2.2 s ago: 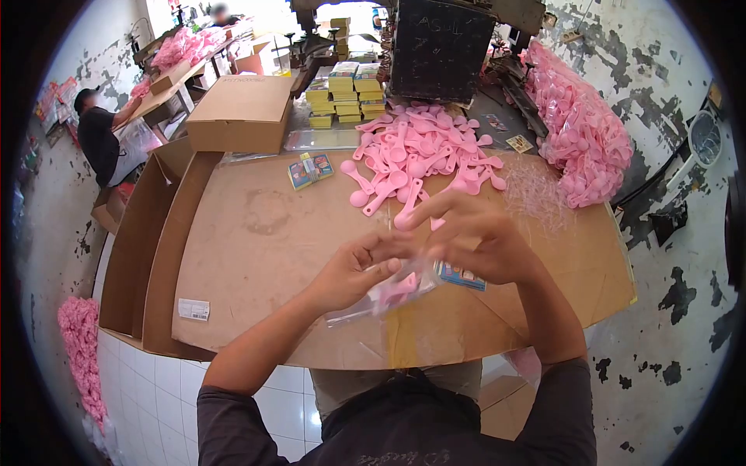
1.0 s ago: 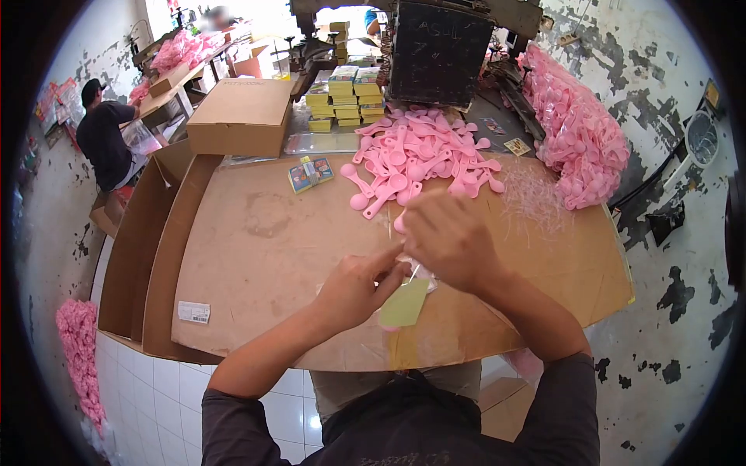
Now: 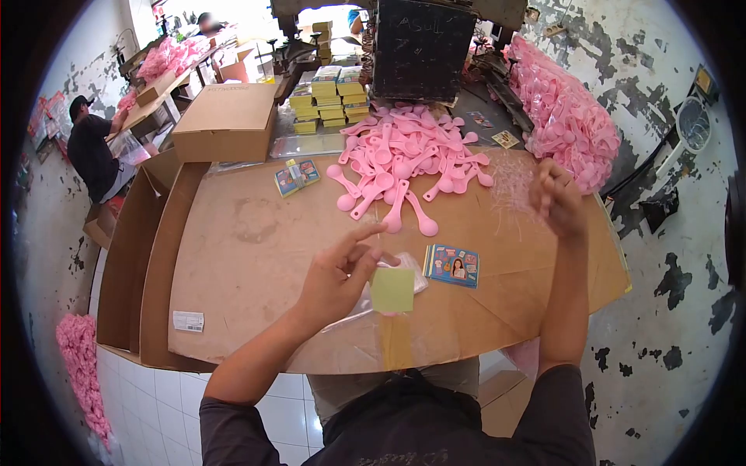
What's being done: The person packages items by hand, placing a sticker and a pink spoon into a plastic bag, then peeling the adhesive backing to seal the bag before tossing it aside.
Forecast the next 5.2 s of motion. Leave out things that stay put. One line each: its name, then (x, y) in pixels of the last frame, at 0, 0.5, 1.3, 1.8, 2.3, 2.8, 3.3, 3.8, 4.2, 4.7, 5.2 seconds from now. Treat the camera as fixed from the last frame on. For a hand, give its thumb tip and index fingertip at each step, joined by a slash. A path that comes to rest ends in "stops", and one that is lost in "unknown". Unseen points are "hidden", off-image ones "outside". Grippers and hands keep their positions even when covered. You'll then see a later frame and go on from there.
clear bag packed with sticker and pink spoon: (393, 288) (395, 283) (404, 277) (402, 272) (312, 196) hidden hidden hidden hidden hidden hidden
clear plastic bag: hidden hidden hidden hidden (369, 291) (378, 287) (378, 279) (378, 273) (378, 285) stops
blue picture sticker with yellow back: (455, 266) (455, 266) (455, 266) (455, 266) (455, 266) (456, 261) (451, 250) (430, 239) (415, 270) (380, 278) (381, 277)
left hand: (376, 256)/(382, 229) (376, 248)/(379, 224) (383, 262)/(393, 248) (379, 256)/(387, 244) (285, 202)/(294, 195) (379, 273)/(374, 259) (375, 265)/(372, 257) (385, 258)/(381, 234) (394, 275)/(397, 245) (381, 257)/(384, 236) (384, 255)/(387, 239)
right hand: (552, 191)/(540, 180) (416, 264)/(408, 242) (422, 251)/(412, 246) (417, 255)/(405, 233) (440, 235)/(432, 211) (462, 262)/(461, 244) (459, 235)/(457, 226) (439, 235)/(435, 221) (418, 261)/(413, 242) (418, 222)/(418, 216) (427, 210)/(422, 180)

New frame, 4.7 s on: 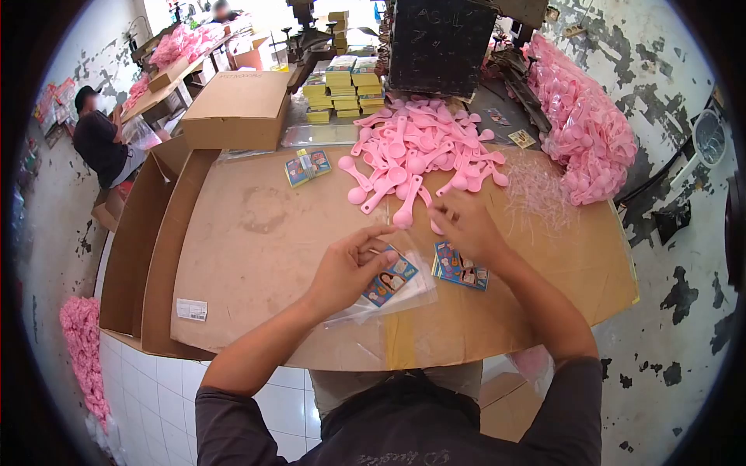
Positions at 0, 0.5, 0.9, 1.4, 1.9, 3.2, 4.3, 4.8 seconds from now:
clear plastic bag: (382, 283) (381, 287) (385, 293) (386, 291) (387, 292) (390, 271) (395, 294) (393, 281)
blue picture sticker with yellow back: (388, 276) (389, 276) (392, 285) (393, 282) (391, 285) hidden (397, 297) (394, 282)
pink plastic spoon: (431, 210) (427, 224) (420, 227) (433, 217) (424, 232) hidden hidden hidden
left hand: (391, 255)/(394, 233) (393, 253)/(397, 237) (396, 257)/(402, 241) (400, 265)/(407, 247) (398, 264)/(403, 252) (392, 268)/(402, 235) (398, 266)/(398, 223) (385, 244)/(392, 220)
right hand: (430, 221)/(431, 214) (440, 209)/(436, 177) (432, 220)/(437, 179) (449, 207)/(456, 172) (439, 219)/(441, 181) (430, 244)/(430, 233) (427, 210)/(435, 204) (562, 186)/(558, 164)

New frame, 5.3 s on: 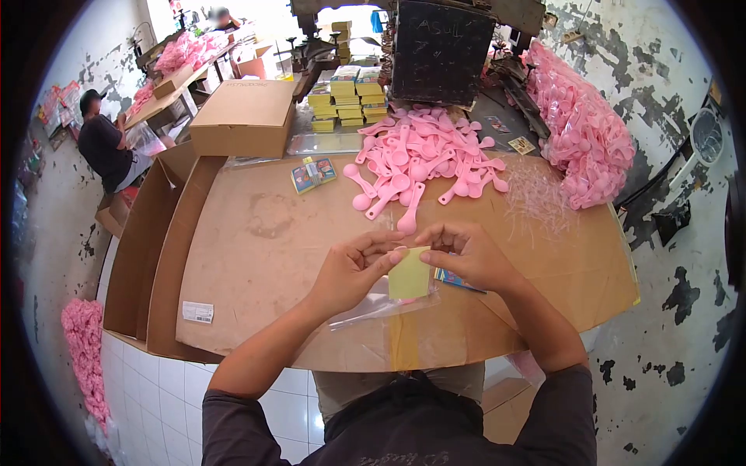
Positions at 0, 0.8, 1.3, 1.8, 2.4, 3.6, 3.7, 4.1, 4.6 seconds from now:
clear plastic bag: (409, 274) (416, 281) (408, 269) (183, 154) hidden hidden hidden hidden hidden
blue picture sticker with yellow back: (409, 274) (416, 281) (408, 268) (179, 158) hidden hidden hidden hidden hidden
pink plastic spoon: (408, 301) (418, 312) (411, 298) (201, 139) hidden hidden hidden hidden hidden
clear plastic bag: (367, 308) (367, 308) (367, 308) (367, 308) (387, 284) (392, 280) (388, 281) (388, 282) (380, 282)
blue picture sticker with yellow back: (461, 260) (461, 260) (461, 260) (461, 260) (459, 247) (438, 256) (430, 263) (393, 287) (385, 276)
left hand: (396, 251)/(404, 236) (391, 255)/(407, 249) (391, 253)/(398, 235) (193, 190)/(212, 165) (393, 268)/(388, 257) (409, 272)/(411, 249) (408, 273)/(410, 250) (402, 268)/(405, 245) (393, 258)/(395, 240)
right hand: (423, 257)/(417, 247) (443, 256)/(432, 249) (429, 270)/(416, 241) (475, 243)/(473, 222) (472, 250)/(467, 240) (444, 250)/(447, 230) (439, 258)/(441, 238) (423, 276)/(413, 256) (450, 150)/(463, 140)

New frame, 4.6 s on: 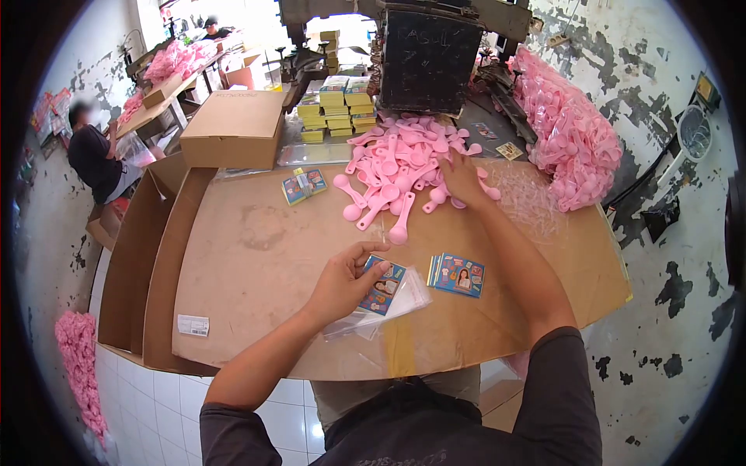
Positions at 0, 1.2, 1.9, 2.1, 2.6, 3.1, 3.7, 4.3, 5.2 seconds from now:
clear plastic bag: (375, 291) (392, 300) (383, 311) (385, 306) (384, 312) (383, 307) (385, 315) (394, 315) (394, 315)
blue picture sticker with yellow back: (379, 285) (391, 294) (387, 307) (389, 301) (388, 308) (386, 304) (389, 312) (404, 314) (395, 314)
pink plastic spoon: hidden (440, 248) (420, 257) (439, 237) (429, 253) (435, 245) (420, 261) (399, 310) hidden
left hand: (385, 267)/(387, 250) (397, 276)/(403, 261) (398, 275)/(403, 263) (399, 274)/(406, 261) (399, 281)/(404, 266) (401, 284)/(403, 267) (401, 283)/(406, 272) (400, 285)/(411, 255) (397, 285)/(394, 240)
right hand: (439, 158)/(451, 148) (450, 226)/(450, 199) (438, 241)/(445, 221) (458, 220)/(466, 204) (443, 233)/(445, 213) (452, 225)/(458, 206) (434, 243)/(437, 222) (426, 278)/(420, 267) (406, 265)/(405, 242)

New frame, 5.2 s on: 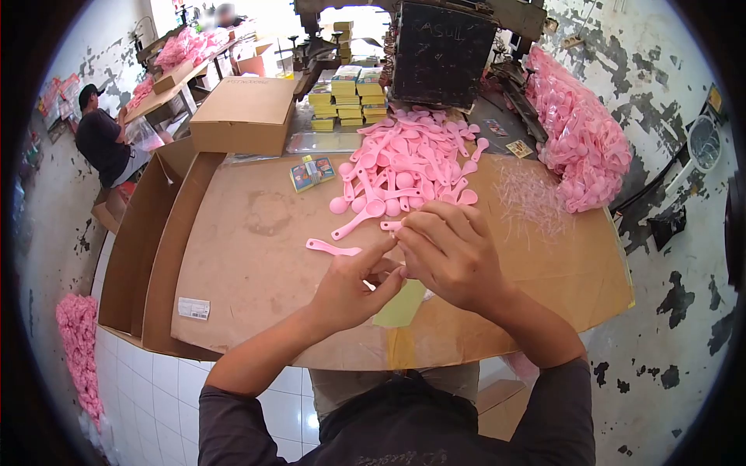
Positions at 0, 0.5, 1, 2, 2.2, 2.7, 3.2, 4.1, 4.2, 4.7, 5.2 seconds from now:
clear plastic bag: (399, 301) (397, 285) (408, 283) (410, 277) (410, 279) (398, 263) (143, 244) hidden hidden hidden hidden
blue picture sticker with yellow back: (399, 304) (397, 287) (408, 284) (410, 277) (410, 279) (398, 260) hidden hidden hidden hidden hidden
pink plastic spoon: hidden hidden hidden hidden (410, 308) (405, 297) (142, 249) hidden hidden hidden hidden
clear plastic bag: hidden (374, 299) (374, 299) (374, 299) (374, 299) (374, 299) (374, 299) (382, 259) (385, 260) (379, 280) (371, 287)
blue picture sticker with yellow back: (459, 273) (459, 273) (459, 273) (459, 273) (459, 273) (459, 273) (463, 267) (434, 261) (436, 247) (426, 254) (405, 263)
left hand: (401, 275)/(401, 230) (389, 256)/(398, 226) (394, 249)/(395, 224) (390, 253)/(400, 246) (392, 259)/(400, 248) (380, 256)/(384, 247) (308, 217)/(314, 205) (370, 246)/(371, 234) (378, 251)/(377, 235) (393, 270)/(395, 245) (396, 278)/(400, 253)
right hand: (412, 254)/(412, 231) (542, 180)/(539, 169) (434, 259)/(426, 237) (430, 254)/(423, 248) (428, 254)/(420, 246) (423, 263)/(413, 239) (472, 264)/(471, 245) (437, 262)/(432, 249) (438, 249)/(436, 234) (435, 249)/(431, 230) (420, 249)/(421, 232)

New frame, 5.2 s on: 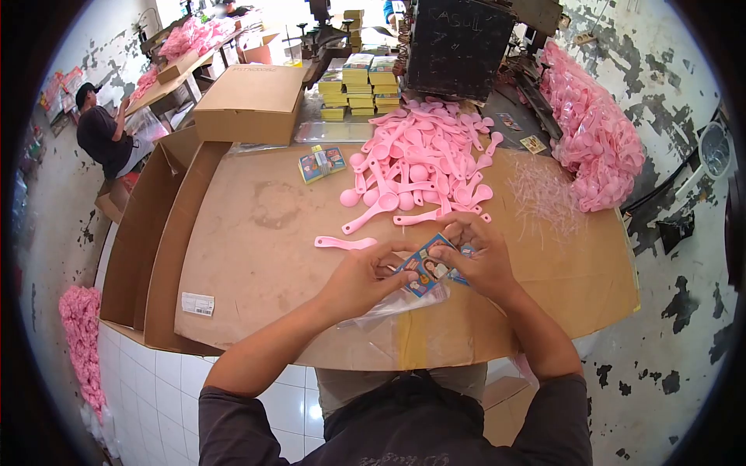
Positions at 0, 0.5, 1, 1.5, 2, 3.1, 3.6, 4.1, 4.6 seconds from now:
clear plastic bag: (390, 291) (356, 242) (356, 263) (397, 287) (397, 290) (406, 287) (388, 300) (404, 301) (408, 277)
blue picture sticker with yellow back: (425, 264) (364, 234) (370, 247) (401, 277) (403, 285) (407, 279) (398, 291) (406, 295) (399, 269)
pink plastic spoon: (346, 243) (373, 237) (404, 229) (436, 220) (405, 268) hidden hidden hidden (402, 302)
left hand: (411, 276)/(415, 250) (355, 212)/(357, 196) (368, 223)/(369, 202) (405, 258)/(412, 241) (403, 255)/(411, 245) (414, 270)/(426, 245) (401, 252)/(410, 228) (407, 270)/(404, 223) (391, 237)/(404, 236)
right hand: (437, 247)/(439, 229) (404, 237)/(399, 232) (379, 234)/(368, 211) (444, 221)/(452, 171) (438, 236)/(431, 209) (434, 243)/(438, 230) (425, 230)/(426, 215) (412, 235)/(408, 220) (572, 193)/(568, 179)

